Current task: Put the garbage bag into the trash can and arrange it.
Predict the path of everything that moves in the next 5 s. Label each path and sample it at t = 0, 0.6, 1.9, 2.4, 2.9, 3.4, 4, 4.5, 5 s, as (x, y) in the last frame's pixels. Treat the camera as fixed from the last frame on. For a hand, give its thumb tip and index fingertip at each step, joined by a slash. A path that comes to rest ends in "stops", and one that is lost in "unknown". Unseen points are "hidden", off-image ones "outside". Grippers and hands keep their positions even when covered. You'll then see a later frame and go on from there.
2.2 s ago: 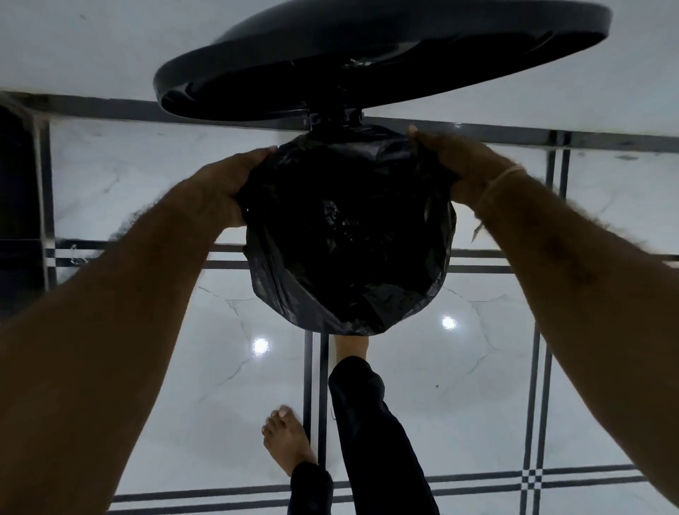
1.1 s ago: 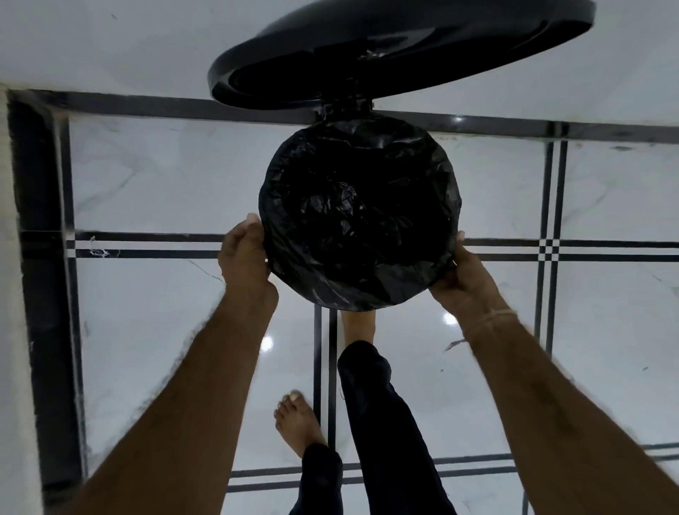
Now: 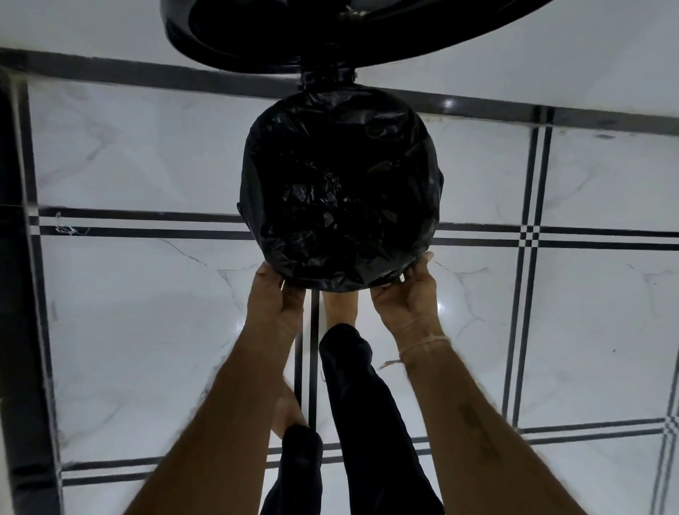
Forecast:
left hand: (287, 251)/(295, 248) (244, 228)/(273, 228) (246, 223)/(271, 220) (246, 223)/(268, 218) (243, 217)/(269, 219) (253, 236)/(280, 236) (282, 260)/(303, 251) (298, 262)/(307, 255) (266, 233)/(279, 231)
right hand: (418, 248)/(395, 247) (425, 236)/(405, 235) (308, 246)/(332, 234) (310, 152)/(326, 138) (327, 222)/(344, 225) (398, 251)/(417, 237) (402, 258)/(376, 255) (431, 246)/(401, 241) (450, 212)/(421, 219)

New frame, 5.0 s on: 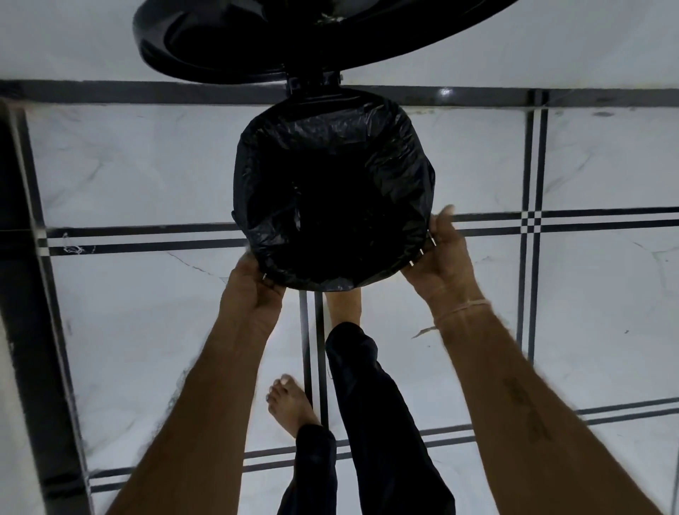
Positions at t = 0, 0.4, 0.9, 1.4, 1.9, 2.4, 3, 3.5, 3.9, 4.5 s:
left hand: (260, 241)/(273, 238) (243, 222)/(263, 227) (234, 171)/(250, 189) (246, 121)/(263, 140) (273, 114)/(277, 130) (275, 111)/(281, 133) (229, 137)/(256, 161) (233, 176)/(263, 186) (234, 179)/(255, 188) (234, 177)/(254, 188)
right hand: (442, 208)/(413, 216) (438, 191)/(409, 204) (421, 141)/(413, 165) (398, 97)/(389, 121) (364, 89)/(363, 100) (362, 88)/(360, 112) (411, 106)/(394, 134) (308, 167)/(302, 180) (273, 193)/(277, 184) (363, 207)/(376, 193)

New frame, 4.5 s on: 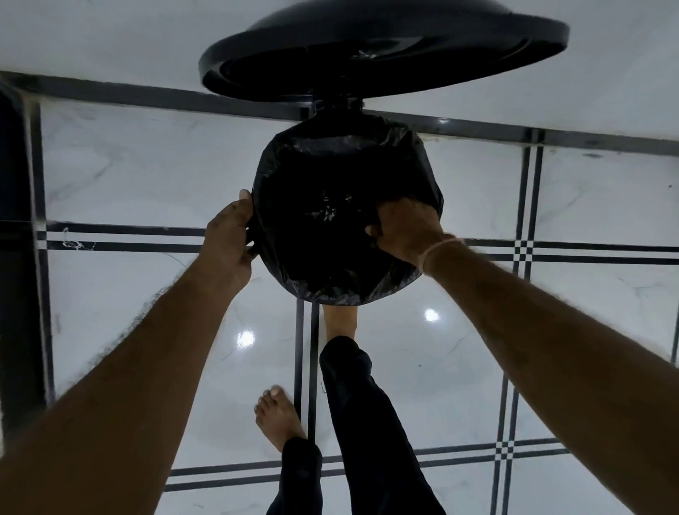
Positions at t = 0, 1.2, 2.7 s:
black plastic garbage bag: (347, 208) (347, 211) (341, 297)
black domed trash can lid: (383, 50) (383, 50) (350, 198)
left hand: (251, 189)/(269, 202) (285, 271)/(297, 267) (272, 178)/(263, 172)
right hand: (370, 227)/(383, 215) (406, 277)/(385, 278) (435, 182)/(430, 204)

